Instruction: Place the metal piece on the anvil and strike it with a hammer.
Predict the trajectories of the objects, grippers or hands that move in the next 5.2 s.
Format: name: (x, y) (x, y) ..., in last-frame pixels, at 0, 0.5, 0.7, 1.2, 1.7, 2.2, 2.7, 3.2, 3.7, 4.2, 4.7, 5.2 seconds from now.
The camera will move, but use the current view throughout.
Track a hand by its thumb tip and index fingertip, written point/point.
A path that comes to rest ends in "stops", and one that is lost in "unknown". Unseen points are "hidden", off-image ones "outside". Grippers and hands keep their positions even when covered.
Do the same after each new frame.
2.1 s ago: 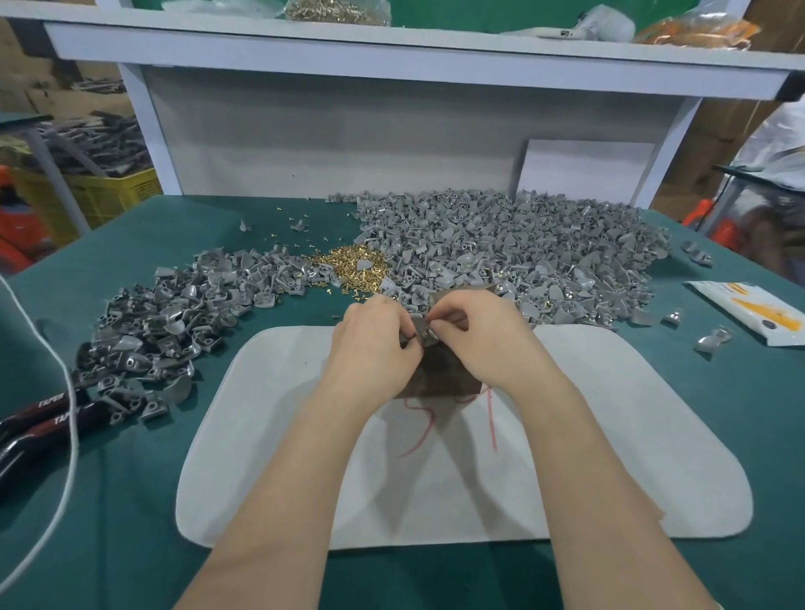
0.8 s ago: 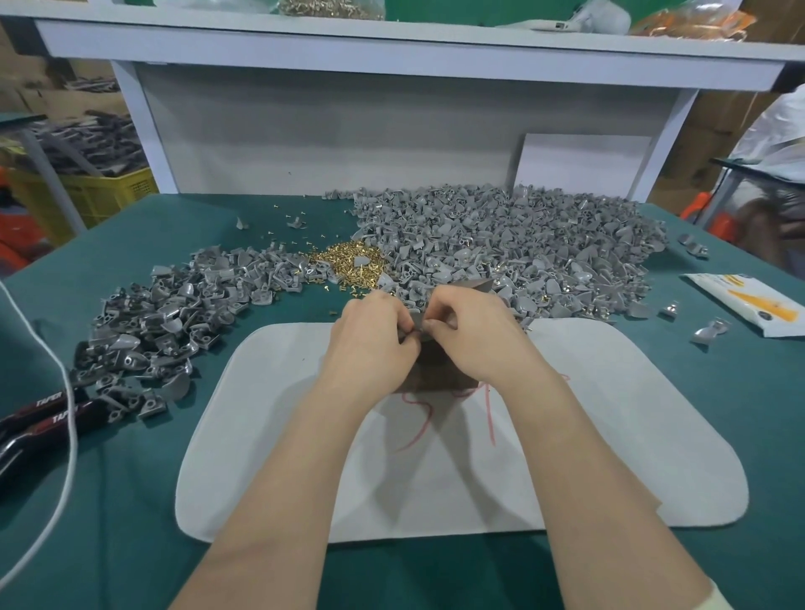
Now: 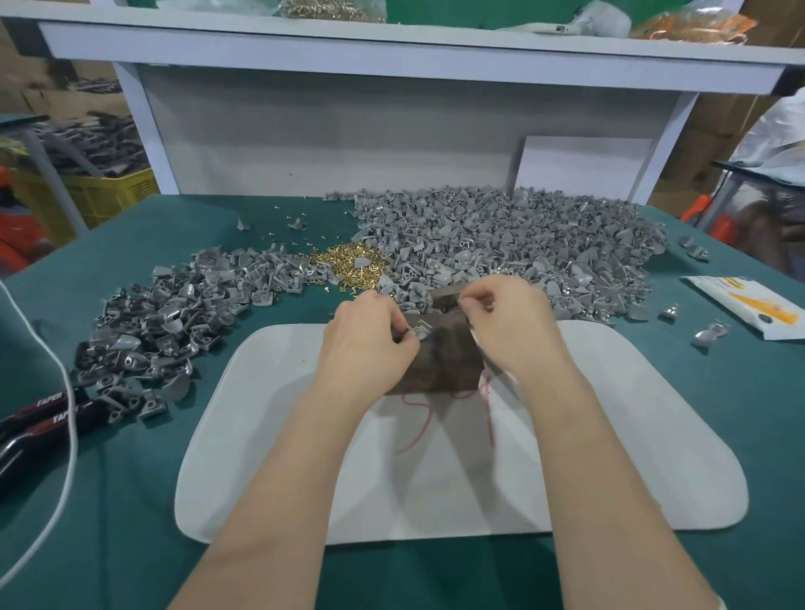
wooden-handled hammer: (453, 296) (487, 293) (468, 294) (459, 306) (470, 269) (451, 310) (466, 271) (428, 283) (427, 279) (441, 275) (428, 279) (453, 280)
small grey metal piece: (420, 327) (412, 327) (393, 323) (390, 324) (390, 322) (390, 325) (417, 329) (413, 321) (414, 321) (421, 325) (414, 323) (384, 322)
left hand: (408, 329)/(406, 337) (408, 321)/(401, 324) (382, 317)/(383, 321) (381, 323)/(377, 332) (378, 320)/(376, 332) (380, 324)/(378, 335) (405, 327)/(411, 336) (408, 330)/(411, 340) (409, 330)/(409, 338) (411, 328)/(411, 336) (408, 330)/(410, 337) (374, 317)/(368, 325)
right hand: (465, 296)/(457, 301) (484, 320)/(494, 319) (474, 309)/(458, 278) (464, 314)/(441, 278) (478, 289)/(461, 245) (460, 321)/(432, 284) (446, 310)/(441, 308) (416, 310)/(413, 285) (420, 310)/(419, 306) (433, 307)/(422, 310) (418, 314)/(414, 319) (458, 295)/(446, 254)

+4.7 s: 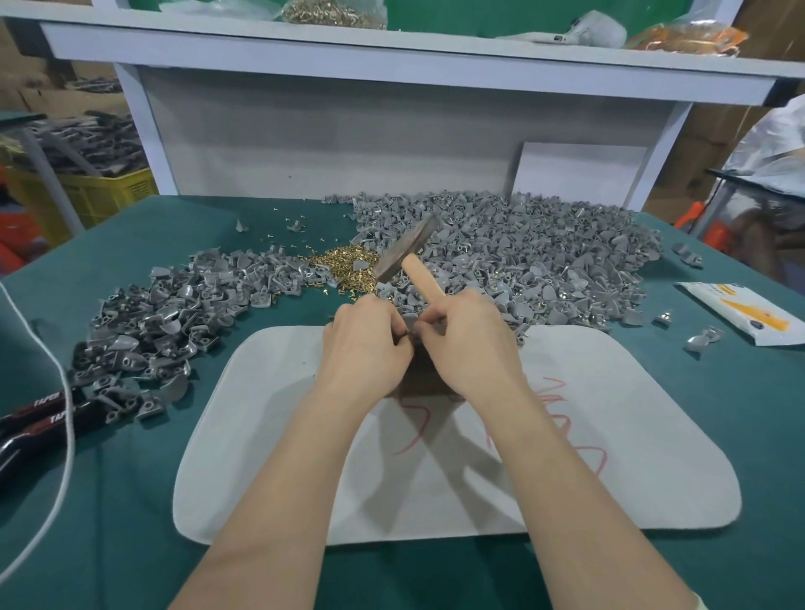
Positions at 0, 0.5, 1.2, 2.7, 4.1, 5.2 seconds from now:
wooden-handled hammer: (426, 283) (451, 285) (437, 312) (426, 285) (432, 284) (454, 284)
small grey metal piece: (413, 326) (382, 324) (381, 324) (417, 327) (418, 327) (386, 324)
left hand: (406, 333)/(408, 340) (372, 320)/(367, 327) (371, 322)/(367, 331) (413, 337)/(414, 340) (415, 336)/(414, 341) (377, 323)/(374, 330)
right hand: (417, 317)/(413, 322) (457, 299)/(445, 259) (447, 326)/(426, 290) (426, 316)/(421, 320) (425, 319)/(423, 323) (463, 306)/(445, 253)

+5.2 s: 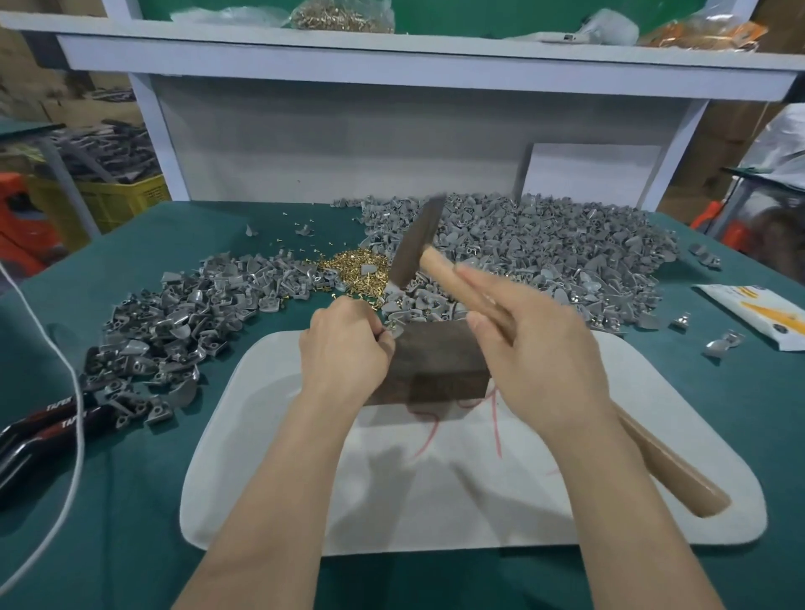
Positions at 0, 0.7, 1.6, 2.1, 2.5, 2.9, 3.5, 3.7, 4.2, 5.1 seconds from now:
wooden-handled hammer: (463, 289) (466, 294) (457, 271) (420, 288) (412, 285) (415, 287) (414, 288) (450, 283) (475, 309) (417, 280)
small grey metal piece: (394, 330) (396, 329) (406, 335) (406, 327) (407, 321) (407, 317) (409, 323) (404, 328) stops
left hand: (385, 328)/(382, 335) (383, 328)/(382, 340) (390, 332)/(391, 339) (400, 337)/(401, 336) (402, 334)/(401, 338) (403, 332)/(399, 339) (403, 332)/(400, 337) (394, 330)/(394, 331) (395, 331)/(391, 333) (401, 328)/(398, 340)
right hand: (472, 311)/(454, 258) (480, 318)/(459, 265) (461, 316)/(426, 298) (411, 321)/(411, 320) (415, 316)/(402, 292) (416, 317)/(405, 301) (417, 320)/(407, 319) (454, 303)/(445, 258) (484, 327)/(464, 279) (415, 315)/(407, 284)

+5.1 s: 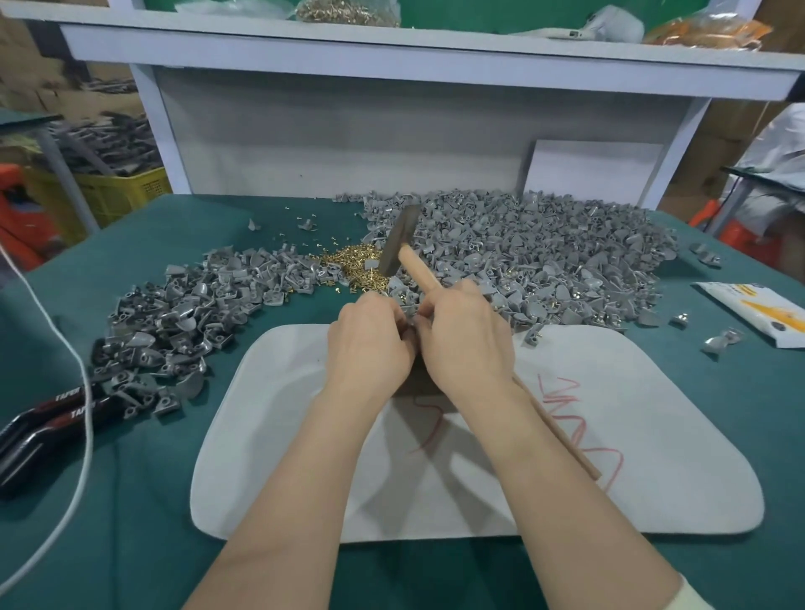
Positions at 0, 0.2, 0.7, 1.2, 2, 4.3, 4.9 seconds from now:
wooden-handled hammer: (423, 274) (422, 270) (418, 270) (482, 300) (486, 320) (515, 366) (515, 366)
left hand: (407, 322)/(403, 333) (405, 321)/(402, 329) (402, 323)/(405, 328) (402, 326)/(402, 327) (400, 327)/(404, 329) (315, 255)/(314, 214) (281, 253)/(307, 260)
right hand: (420, 309)/(413, 279) (428, 307)/(421, 290) (428, 309)/(421, 292) (483, 319)/(477, 281) (488, 335)/(465, 291) (327, 278)/(330, 287) (364, 290)/(361, 289)

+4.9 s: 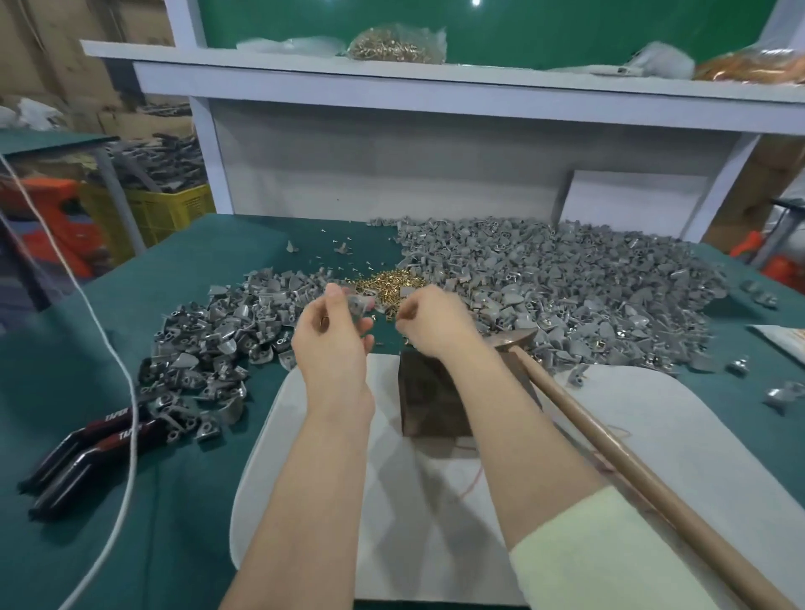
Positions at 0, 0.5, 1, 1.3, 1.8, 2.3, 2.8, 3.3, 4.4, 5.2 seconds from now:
small grey metal piece: (360, 304) (354, 301) (466, 322) (478, 343) (467, 361) (473, 347) (477, 350) (466, 360) stops
left hand: (327, 284)/(353, 292) (337, 301)/(347, 293) (458, 318)/(465, 312) (471, 349)/(481, 344) (446, 366)/(472, 348) (465, 350)/(478, 347) (471, 341)/(477, 342) (464, 371)/(466, 368) stops
right hand: (402, 320)/(398, 318) (370, 321)/(373, 332) (477, 320)/(477, 316) (484, 345)/(480, 338) (480, 354)/(473, 344) (480, 350)/(470, 334) (475, 337)/(479, 345) (475, 358)/(467, 357) (484, 355)/(469, 351) (473, 360)/(467, 366)

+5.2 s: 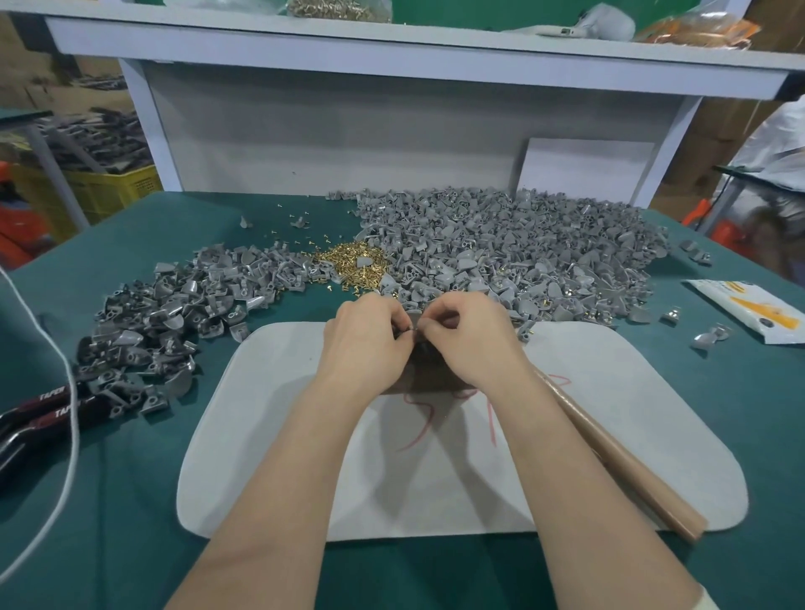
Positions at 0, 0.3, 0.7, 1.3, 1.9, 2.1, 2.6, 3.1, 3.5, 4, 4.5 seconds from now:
wooden-handled hammer: (594, 434) (594, 434) (594, 434) (594, 434) (594, 434) (594, 434) (505, 296) (459, 305) (450, 307) (456, 299) (430, 315)
small grey metal piece: (415, 326) (415, 325) (420, 323) (416, 324) (417, 323) (424, 323) (402, 321) (395, 320) stops
left hand: (414, 329)/(413, 333) (413, 330)/(414, 332) (415, 330)/(413, 333) (414, 329)/(412, 332) (415, 329)/(412, 333) (414, 329)/(412, 335) (391, 318)/(391, 324) (386, 320)/(389, 322) (385, 320)/(389, 323) (388, 319)/(386, 329) (389, 318)/(389, 322)
right hand: (422, 321)/(416, 326) (421, 320)/(418, 324) (434, 316)/(417, 313) (423, 319)/(422, 319) (426, 319)/(421, 322) (448, 303)/(427, 300) (488, 315)/(495, 315) (454, 311)/(436, 277) (452, 309)/(435, 276) (468, 305)/(451, 271) (446, 322)/(427, 279)

